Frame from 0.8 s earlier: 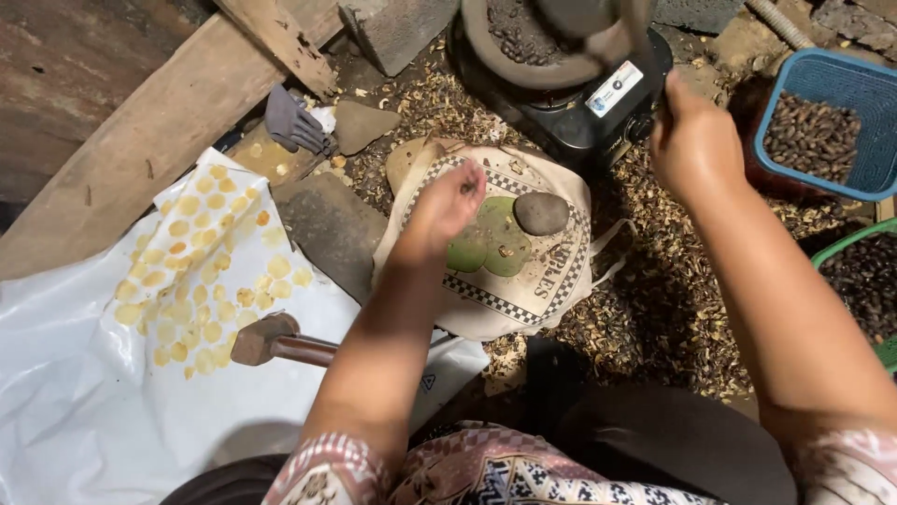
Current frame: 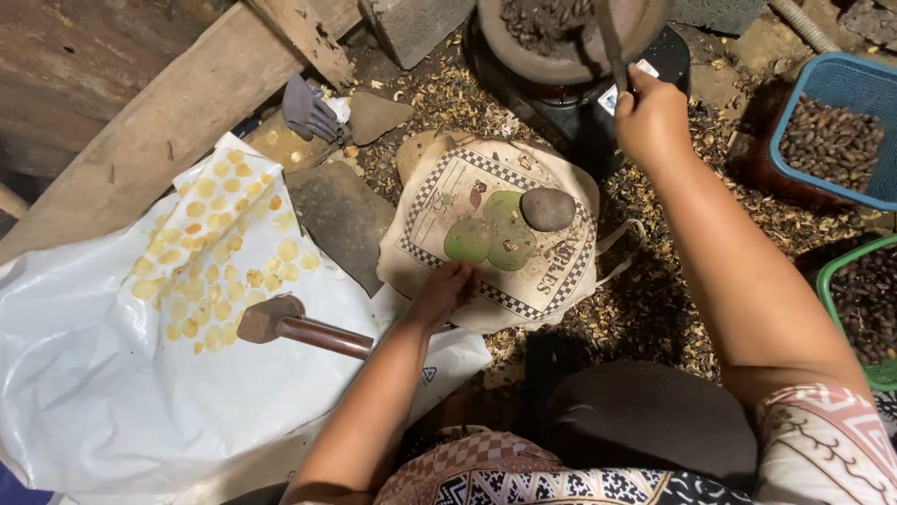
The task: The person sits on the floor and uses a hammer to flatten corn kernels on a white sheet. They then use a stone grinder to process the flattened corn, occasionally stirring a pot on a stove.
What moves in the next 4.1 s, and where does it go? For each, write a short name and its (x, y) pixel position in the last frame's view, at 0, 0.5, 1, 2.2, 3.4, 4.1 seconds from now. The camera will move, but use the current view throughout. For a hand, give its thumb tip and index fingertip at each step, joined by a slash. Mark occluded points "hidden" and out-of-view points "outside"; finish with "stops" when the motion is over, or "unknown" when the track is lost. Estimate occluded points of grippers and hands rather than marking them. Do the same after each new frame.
wooden-handled slotted ladle: (611, 42) (611, 50) (627, 89) stops
round grey grinding stone: (547, 209) (547, 209) (547, 209) (527, 230) (479, 238) (500, 227)
left hand: (468, 271)/(479, 271) (472, 269)/(484, 264) (507, 251)/(509, 267) (509, 247)/(494, 218) (480, 256)/(462, 219) (496, 263)/(470, 227)
right hand: (628, 97)/(628, 75) (626, 105)/(619, 84) (511, 223)/(502, 243) (529, 245)/(530, 210) (487, 251)/(481, 220) (508, 237)/(503, 206)

